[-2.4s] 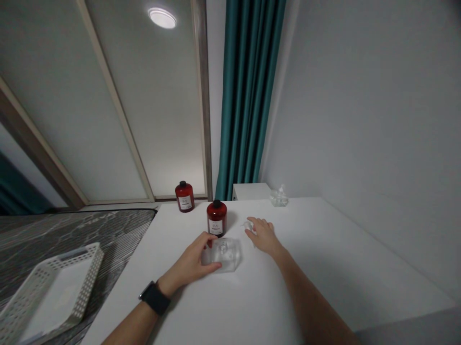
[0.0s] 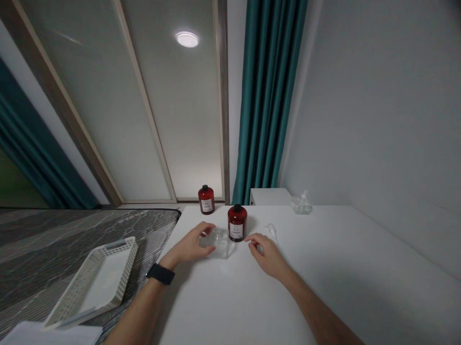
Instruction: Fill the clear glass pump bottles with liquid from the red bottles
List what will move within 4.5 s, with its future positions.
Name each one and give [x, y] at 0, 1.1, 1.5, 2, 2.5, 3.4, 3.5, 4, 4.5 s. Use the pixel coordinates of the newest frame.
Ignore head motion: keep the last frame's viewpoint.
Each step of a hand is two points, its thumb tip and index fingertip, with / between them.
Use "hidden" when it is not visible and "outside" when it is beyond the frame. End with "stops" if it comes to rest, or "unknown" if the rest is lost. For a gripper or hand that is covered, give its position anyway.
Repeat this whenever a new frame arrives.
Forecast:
clear faceted glass bottle: [218, 242] [210, 235] stops
red bottle with white label: [237, 223] [237, 223] [237, 223] [237, 224] [239, 226] [248, 244] [248, 246] [244, 252] [243, 252]
black screw cap: [237, 207] [237, 207] [237, 207] [238, 207] [240, 210] [250, 227] [249, 227] [244, 233] [244, 232]
left hand: [213, 246]/[216, 229] [212, 238]/[212, 220] [217, 241]/[219, 224] [218, 240]/[219, 225] [217, 239]/[218, 225] [219, 239]/[221, 227] [224, 240]/[227, 229] [243, 245]/[244, 230] [242, 248]/[241, 231]
right hand: [251, 244]/[244, 244] [250, 247]/[242, 245] [250, 236]/[245, 234] [239, 217]/[243, 204] [240, 219]/[241, 207] [261, 234]/[254, 223] [261, 235]/[254, 223] [256, 241]/[252, 227] [255, 240]/[249, 232]

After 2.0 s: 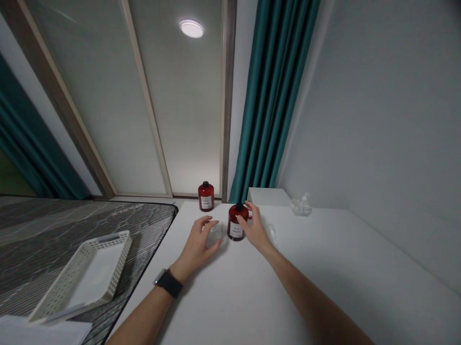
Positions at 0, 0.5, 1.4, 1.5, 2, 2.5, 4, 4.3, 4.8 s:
red bottle with white label: [237, 223] [239, 226] [249, 245] [248, 246] [245, 253] stops
black screw cap: [239, 206] [241, 209] [252, 227] [251, 227] [247, 233] stops
left hand: [217, 238]/[219, 223] [216, 238]/[218, 223] [219, 238]/[222, 226] [225, 240]/[228, 228] [244, 245]/[246, 230] [244, 248]/[243, 231] [231, 242]/[240, 242] stops
right hand: [239, 217]/[245, 203] [241, 219]/[242, 206] [263, 235]/[255, 223] [262, 236]/[256, 224] [258, 242]/[254, 227] [257, 241]/[250, 232] [243, 234]/[244, 232] [243, 231]/[244, 231] [248, 233]/[243, 224]

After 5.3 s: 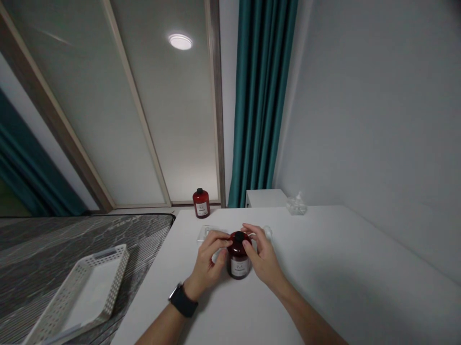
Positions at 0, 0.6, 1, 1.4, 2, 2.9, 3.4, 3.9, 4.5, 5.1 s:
black screw cap: [239, 237] [239, 237] [239, 237] [238, 237] [239, 236] [239, 236] [247, 231] [254, 231] [279, 236] [278, 238]
right hand: [244, 240]/[242, 227] [244, 242]/[242, 226] [244, 241]/[242, 227] [244, 241]/[237, 234] [241, 239]/[239, 227] [238, 240]/[239, 231] [248, 235]/[250, 230] [253, 235]/[253, 228] [280, 238]/[275, 227] [281, 242]/[274, 228]

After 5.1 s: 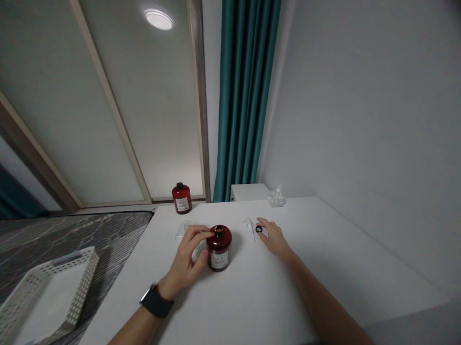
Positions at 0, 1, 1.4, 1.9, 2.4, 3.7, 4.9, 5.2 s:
clear faceted glass bottle: [185, 230] [185, 230] [185, 230] [185, 230] [187, 237] [196, 248] stops
red bottle with white label: [219, 248] [217, 250] [219, 249] [222, 248] [223, 247] [224, 244] stops
left hand: [206, 247]/[215, 236] [201, 241]/[209, 240] [197, 237]/[204, 237] [184, 227]/[186, 219] [190, 239]/[183, 217] [205, 260]/[198, 230] stops
right hand: [261, 233]/[255, 220] [218, 237]/[218, 221] [219, 241]/[224, 219] [225, 236]/[226, 228] [219, 251]/[227, 226] [216, 253]/[227, 220] [222, 258]/[224, 223] [224, 258]/[224, 223]

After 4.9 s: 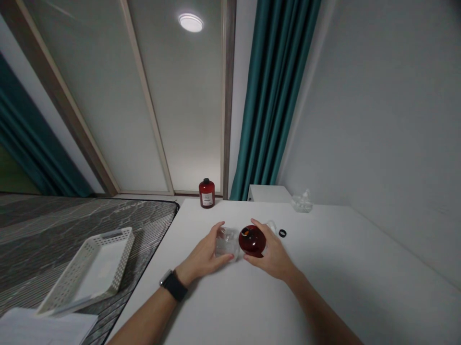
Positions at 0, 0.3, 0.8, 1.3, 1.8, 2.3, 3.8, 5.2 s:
clear faceted glass bottle: [226, 244] [227, 245] [229, 247] [230, 248] [228, 247] [228, 248] [230, 252] [231, 253]
red bottle with white label: [252, 241] [253, 242] [254, 242] [253, 243] [253, 243] [252, 245] [257, 251] [258, 250]
left hand: [231, 255]/[224, 223] [232, 257]/[227, 225] [232, 261]/[229, 230] [231, 257]/[228, 229] [232, 259]/[230, 228] [232, 262]/[229, 231] [238, 272]/[235, 238] [239, 272]/[236, 243]
right hand: [247, 255]/[250, 221] [249, 255]/[250, 222] [249, 255]/[251, 223] [248, 257]/[253, 225] [250, 255]/[250, 224] [249, 258]/[247, 230] [261, 264]/[246, 237] [262, 262]/[245, 237]

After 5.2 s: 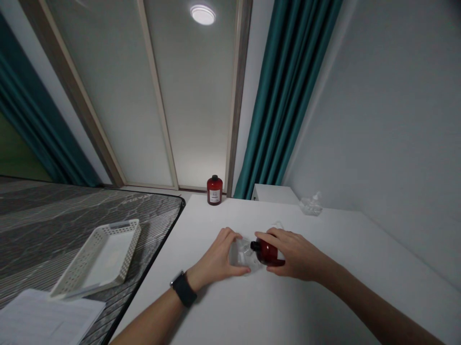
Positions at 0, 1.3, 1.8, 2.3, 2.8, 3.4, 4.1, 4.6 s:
left hand: [247, 272]/[244, 243] [242, 261]/[240, 238] [241, 260]/[240, 238] [242, 262]/[241, 238] [244, 265]/[242, 240] [248, 269]/[245, 243] stops
right hand: [271, 265]/[254, 237] [266, 260]/[268, 229] [268, 253]/[270, 228] [261, 255]/[262, 227] [269, 268]/[256, 235] [271, 269]/[254, 236] [274, 270]/[254, 240] [274, 268]/[253, 240]

